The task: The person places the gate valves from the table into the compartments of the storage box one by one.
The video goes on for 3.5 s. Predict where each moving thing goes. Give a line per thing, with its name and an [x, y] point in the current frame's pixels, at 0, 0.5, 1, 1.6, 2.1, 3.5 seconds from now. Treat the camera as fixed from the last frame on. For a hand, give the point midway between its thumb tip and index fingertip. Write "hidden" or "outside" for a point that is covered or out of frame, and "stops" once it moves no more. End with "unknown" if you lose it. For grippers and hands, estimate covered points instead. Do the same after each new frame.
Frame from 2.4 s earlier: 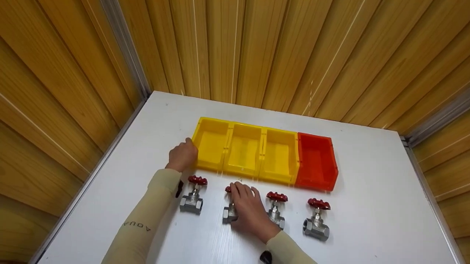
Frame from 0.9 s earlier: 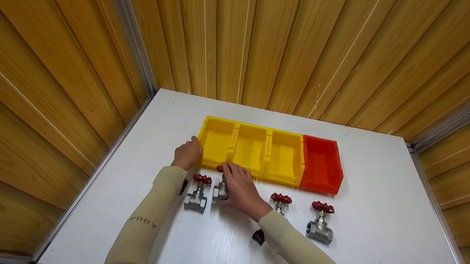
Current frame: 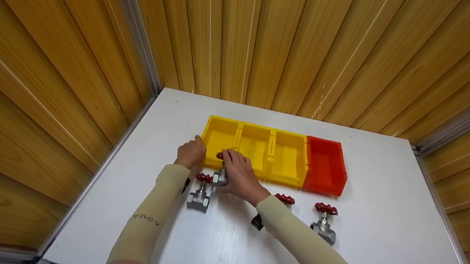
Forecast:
metal gate valve with red handwheel: [223, 170] [222, 168] [220, 165] [219, 161] [218, 159] [218, 145]
right hand: [224, 173] [222, 169] [220, 167] [220, 163] [219, 159] [219, 146]

